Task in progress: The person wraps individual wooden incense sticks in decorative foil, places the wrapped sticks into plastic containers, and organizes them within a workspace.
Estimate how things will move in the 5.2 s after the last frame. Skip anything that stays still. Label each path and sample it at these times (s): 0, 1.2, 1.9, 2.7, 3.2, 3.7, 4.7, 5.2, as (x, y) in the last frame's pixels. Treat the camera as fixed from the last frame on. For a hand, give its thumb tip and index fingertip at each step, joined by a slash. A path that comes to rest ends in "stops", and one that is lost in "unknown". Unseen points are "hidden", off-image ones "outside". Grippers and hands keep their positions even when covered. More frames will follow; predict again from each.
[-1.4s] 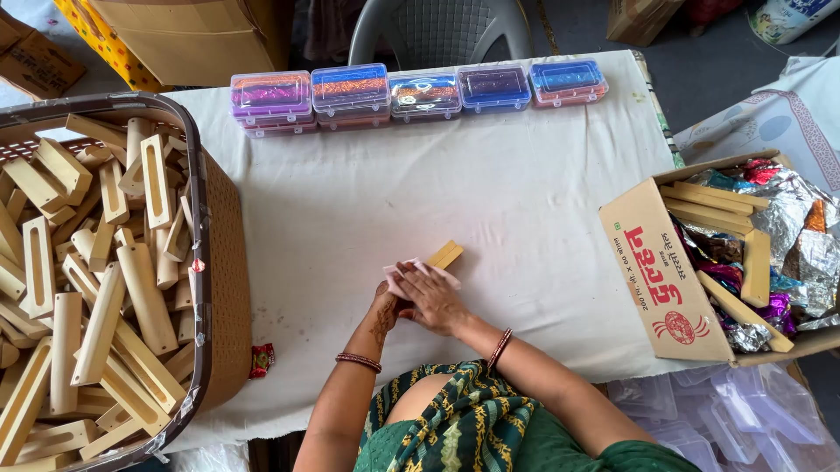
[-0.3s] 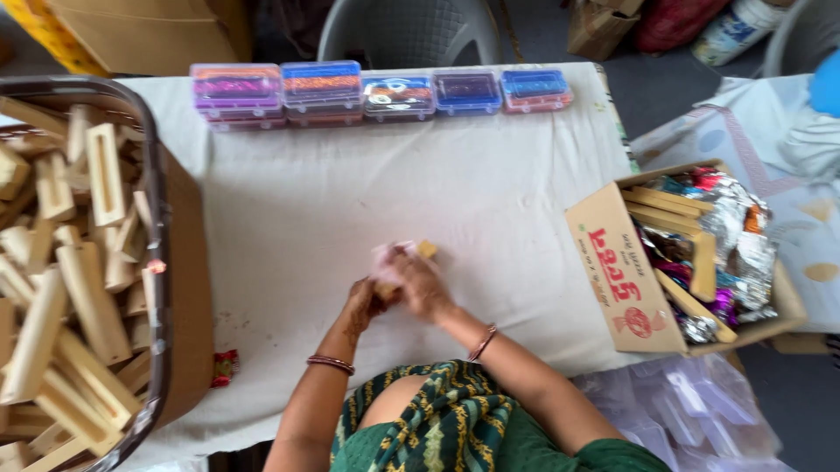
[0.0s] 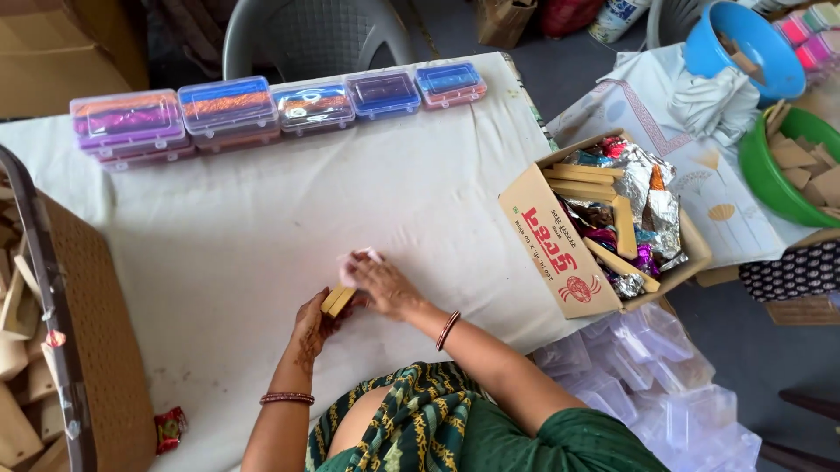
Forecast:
small pale pink cloth: (361, 266) (367, 256) (376, 245) (338, 292) (388, 237) (366, 258) (354, 286) (355, 283)
left hand: (325, 290)/(340, 292) (327, 289)/(341, 292) (328, 289)/(344, 292) (330, 290)/(344, 292) (335, 284)/(338, 283) (335, 302)/(319, 281) outside/(585, 470) outside
right hand: (351, 305)/(344, 267) (363, 289)/(346, 253) (362, 278)/(360, 240) (330, 331)/(322, 290) (376, 256)/(384, 227) (356, 297)/(348, 256) (342, 319)/(338, 283) (341, 314)/(339, 280)

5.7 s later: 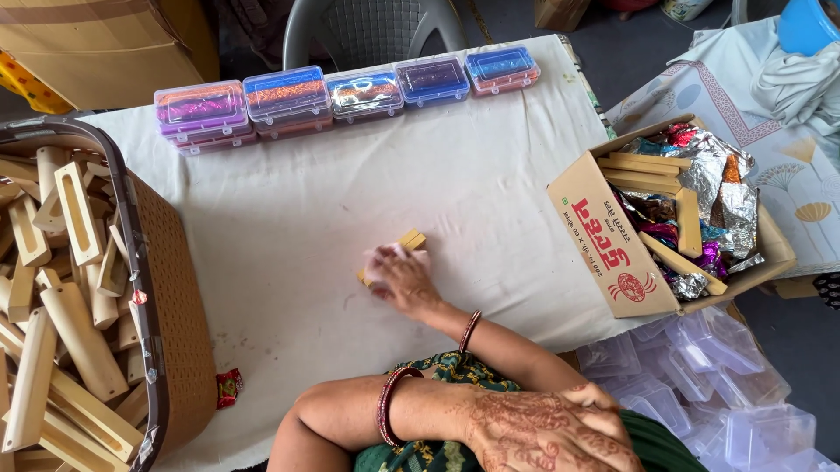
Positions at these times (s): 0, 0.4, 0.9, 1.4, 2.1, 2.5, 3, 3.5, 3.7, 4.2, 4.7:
small pale pink cloth: (392, 262) (404, 245) (389, 266) (380, 270) (377, 267) (436, 224) (388, 266) (380, 275) (405, 244) (396, 275) (374, 279)
left hand: outside (548, 471)/(594, 469) outside outside/(573, 469) (521, 394)/(529, 380) (373, 300)/(345, 264) (361, 297)/(346, 274) (359, 298)/(346, 271) (365, 290)/(348, 267) (377, 264)/(391, 272) (367, 268)/(383, 276)
right hand: (372, 291)/(371, 257) (386, 267)/(396, 238) (372, 294)/(371, 260) (362, 301)/(360, 264) (358, 296)/(356, 258) (427, 258)/(423, 220) (368, 302)/(364, 258) (358, 310)/(352, 265) (391, 275)/(391, 237) (374, 313)/(365, 271) (366, 316)/(352, 278)

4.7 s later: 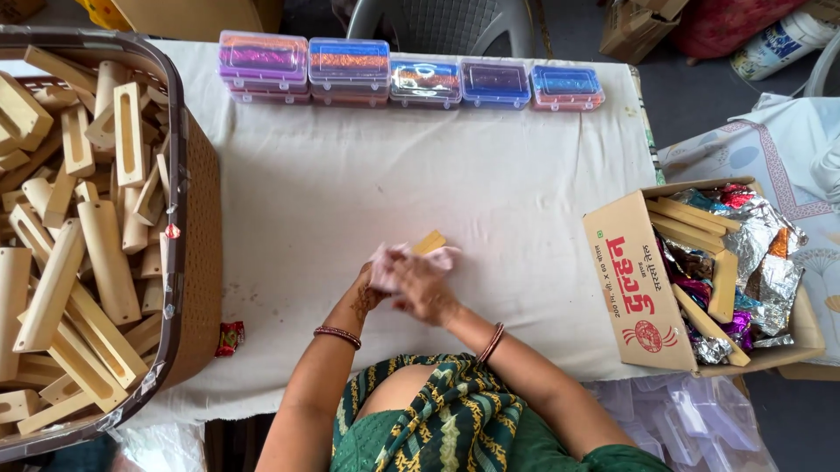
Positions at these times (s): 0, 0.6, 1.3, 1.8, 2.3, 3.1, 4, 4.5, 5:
small pale pink cloth: (407, 265) (407, 258) (413, 263) (412, 259) (425, 236) (409, 264) (438, 222) (390, 264) (397, 267)
left hand: (397, 253)/(411, 265) (381, 241)/(410, 256) (372, 238)/(405, 253) (372, 238)/(406, 255) (372, 237)/(405, 258) (375, 239)/(405, 254) (375, 239)/(410, 256) (376, 241)/(406, 256) (381, 245)/(401, 259)
right hand: (392, 299)/(385, 259) (390, 293)/(385, 255) (387, 304)/(381, 261) (395, 289)/(389, 256) (410, 262)/(412, 232) (384, 300)/(380, 260) (446, 226)/(442, 205) (398, 284)/(389, 256) (394, 279)/(388, 260)

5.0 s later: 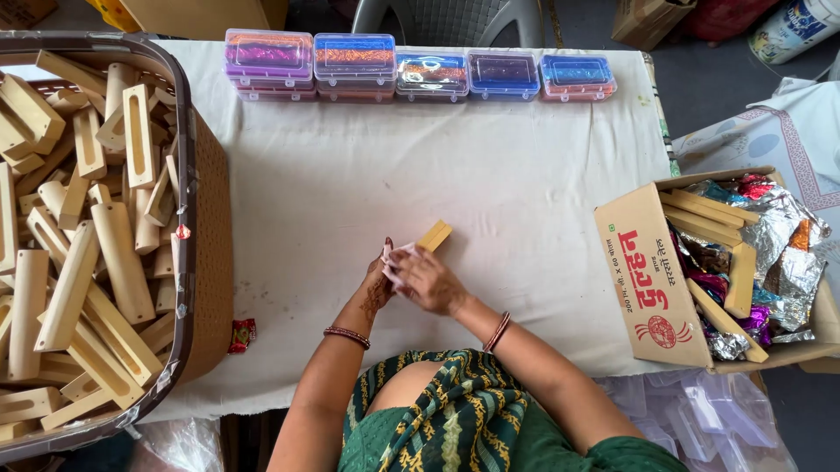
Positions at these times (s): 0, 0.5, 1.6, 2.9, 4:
small pale pink cloth: (403, 264) (446, 216) (446, 227) (445, 226) (451, 203)
left hand: (387, 241)/(408, 255) (416, 265)/(412, 235) (400, 274)/(386, 255) (425, 257)/(418, 230) (427, 237)/(440, 228)
right hand: (400, 276)/(394, 256) (456, 232)/(453, 219) (450, 240)/(438, 225) (447, 240)/(446, 222) (426, 226)/(436, 195)

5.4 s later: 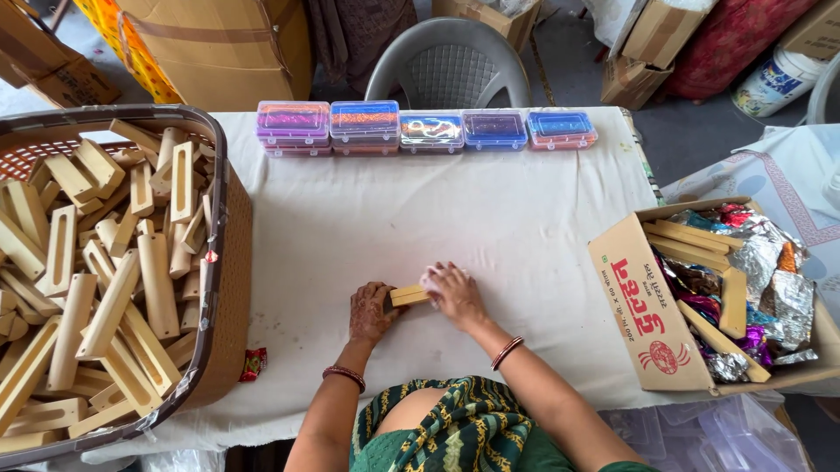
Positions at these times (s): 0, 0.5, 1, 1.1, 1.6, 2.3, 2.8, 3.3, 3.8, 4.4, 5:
small pale pink cloth: (437, 279) (412, 290) (414, 279) (395, 294) (425, 264) (397, 282) (431, 265) (445, 270) (430, 274) (425, 280) (440, 266)
left hand: (401, 312)/(393, 289) (396, 315)/(390, 288) (403, 313)/(395, 292) (400, 315)/(392, 289) (403, 308)/(394, 285) (397, 311)/(389, 289) (393, 307)/(387, 285) (391, 309)/(384, 288) (388, 305)/(383, 285) (395, 313)/(386, 291) (415, 304)/(413, 269)
right hand: (432, 296)/(429, 273) (405, 311)/(394, 279) (419, 282)/(414, 264) (396, 305)/(391, 280) (424, 279)/(415, 263) (402, 296)/(402, 275) (432, 278)/(425, 261) (436, 287)/(428, 266) (415, 286)/(418, 266) (425, 296)/(422, 275) (436, 276)/(434, 263)

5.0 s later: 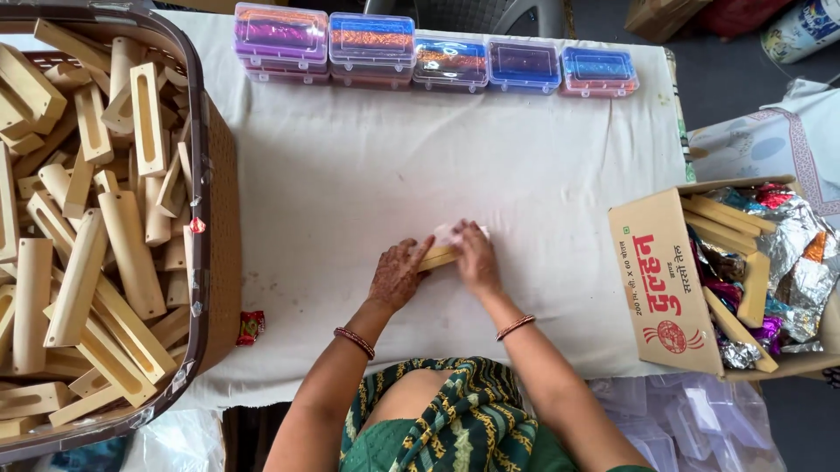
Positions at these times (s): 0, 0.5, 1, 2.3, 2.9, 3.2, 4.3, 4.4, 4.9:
long light wooden block with a seam: (438, 256) (429, 259) (431, 262) (435, 262) (439, 258) (433, 244) (426, 256) (418, 259) (425, 250)
small pale pink cloth: (458, 235) (419, 252) (406, 268) (427, 256) (423, 254) (456, 215) (408, 252) (433, 241) (421, 249)
left hand: (429, 274)/(429, 238) (419, 258)/(426, 263) (418, 282)/(426, 260) (416, 260)/(426, 263) (409, 255)/(423, 267) (421, 266)/(415, 241) (402, 269)/(373, 231) (414, 274)/(374, 231) (400, 275)/(373, 230)
right hand: (454, 245)/(451, 232) (420, 270)/(415, 237) (395, 295)/(393, 258) (419, 276)/(423, 239) (412, 278)/(415, 240) (451, 227)/(458, 211) (399, 266)/(390, 248) (420, 259)/(413, 240) (401, 269)/(397, 243)

